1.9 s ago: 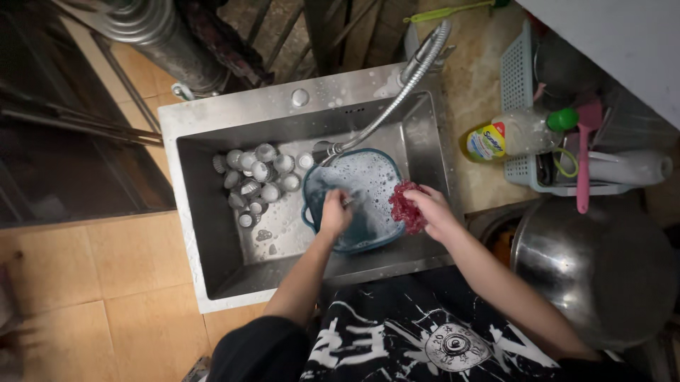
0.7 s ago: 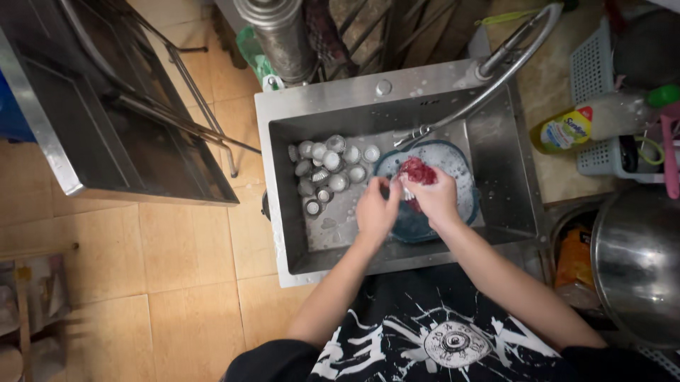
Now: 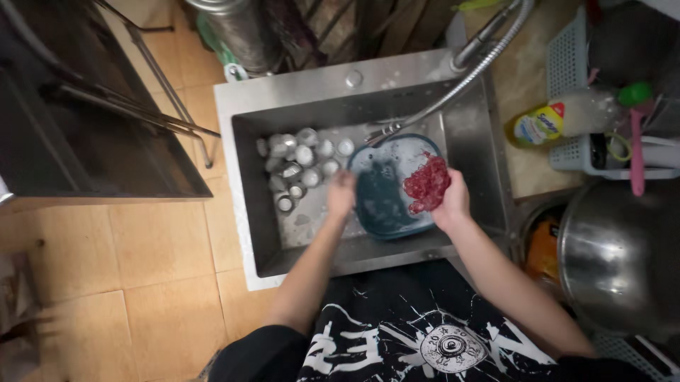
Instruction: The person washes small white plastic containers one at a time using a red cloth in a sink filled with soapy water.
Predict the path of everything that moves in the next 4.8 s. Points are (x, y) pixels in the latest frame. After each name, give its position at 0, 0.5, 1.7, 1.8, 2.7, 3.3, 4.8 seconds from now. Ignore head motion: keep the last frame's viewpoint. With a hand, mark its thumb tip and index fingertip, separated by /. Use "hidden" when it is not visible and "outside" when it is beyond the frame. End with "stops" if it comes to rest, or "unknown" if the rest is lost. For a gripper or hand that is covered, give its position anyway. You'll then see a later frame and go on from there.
red mesh cloth: (427, 184) (454, 197) (410, 202) (404, 196) (404, 195) (398, 193) (434, 196)
small white fluted cup: hidden hidden (389, 188) (394, 193) (378, 203) (350, 179) hidden
left hand: (351, 175)/(350, 172) (419, 199)/(413, 200) (391, 193)/(388, 181) (396, 198)/(394, 183) (379, 209)/(371, 186) (346, 179)/(354, 190) (395, 178)/(400, 184)
right hand: (447, 169)/(432, 166) (470, 180)/(456, 177) (415, 187)/(412, 183) (412, 187)/(404, 184) (410, 186)/(411, 173) (387, 188)/(399, 178) (436, 189)/(430, 183)

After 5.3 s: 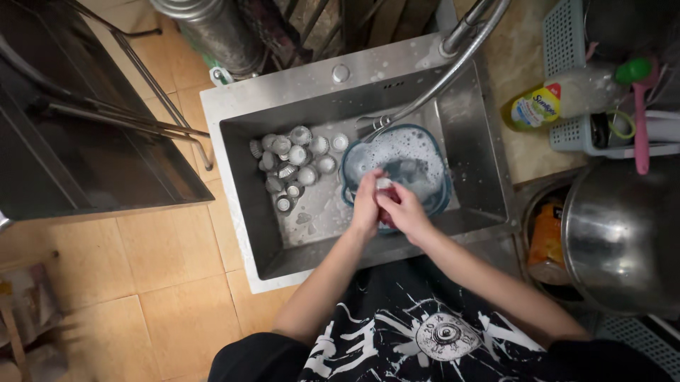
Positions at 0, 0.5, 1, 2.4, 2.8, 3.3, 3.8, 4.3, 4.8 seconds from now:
red mesh cloth: (387, 208) (380, 204) (384, 207) (432, 180) (431, 178) (432, 186) (428, 192) (413, 180) (403, 180)
small white fluted cup: (384, 185) (374, 183) (346, 197) hidden hidden hidden hidden hidden hidden
left hand: (374, 177)/(385, 176) (352, 186)/(370, 177) (339, 187)/(355, 189) (366, 207)/(365, 201) (385, 206)/(376, 183) (380, 208)/(382, 201) (368, 211)/(367, 210) (378, 180)/(387, 173) (364, 175)/(366, 175)
right hand: (383, 193)/(380, 189) (370, 193)/(367, 187) (386, 204)/(376, 193) (429, 180)/(429, 168) (428, 177)/(425, 168) (429, 183)/(427, 175) (426, 187)/(425, 180) (419, 166)/(410, 166) (363, 186)/(359, 182)

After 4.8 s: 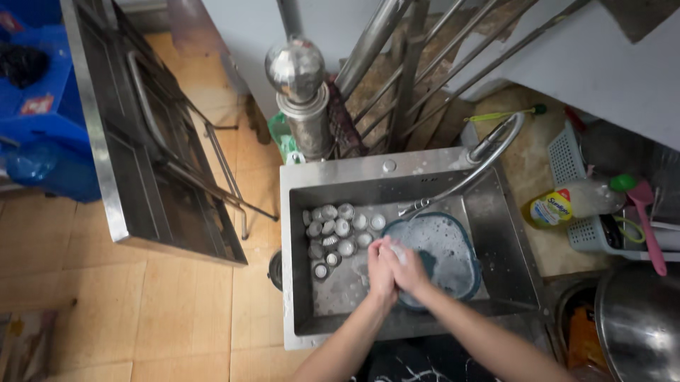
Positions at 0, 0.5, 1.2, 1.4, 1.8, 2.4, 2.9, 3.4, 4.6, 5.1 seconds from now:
red mesh cloth: (420, 249) (411, 247) (389, 246) (431, 244) (461, 260) (448, 247) (456, 256) (394, 230) (393, 250) (426, 246)
small white fluted cup: (396, 254) (383, 248) (349, 232) hidden hidden hidden hidden hidden hidden hidden
small white fluted cup: hidden hidden hidden hidden hidden hidden (405, 261) (392, 237) (369, 244) hidden
left hand: (386, 240)/(387, 241) (370, 239)/(381, 231) (344, 233)/(347, 246) (359, 241)/(354, 236) (402, 289)/(400, 274) (390, 247)/(386, 245) (404, 267)/(407, 254) (385, 233)/(389, 228) (365, 239)/(363, 258) (405, 239)/(426, 239)
right hand: (386, 249)/(381, 247) (406, 230)/(399, 232) (390, 241)/(386, 233) (443, 224)/(427, 225) (476, 241)/(458, 244) (459, 227)/(443, 229) (470, 240)/(455, 240) (399, 240)/(393, 239) (383, 239)/(384, 238) (434, 235)/(430, 232)

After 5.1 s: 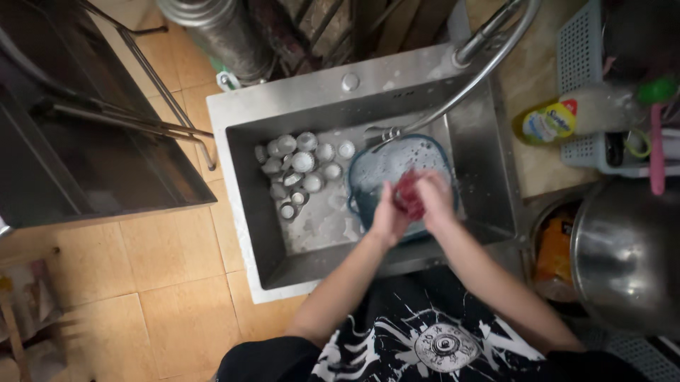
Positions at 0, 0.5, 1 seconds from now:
red mesh cloth: (410, 194) (446, 199) (450, 203)
left hand: (387, 186)/(410, 186) (404, 183)/(390, 176) (389, 198)/(385, 196)
right hand: (420, 182)/(415, 178) (440, 180)/(437, 181) (446, 178)/(442, 183)

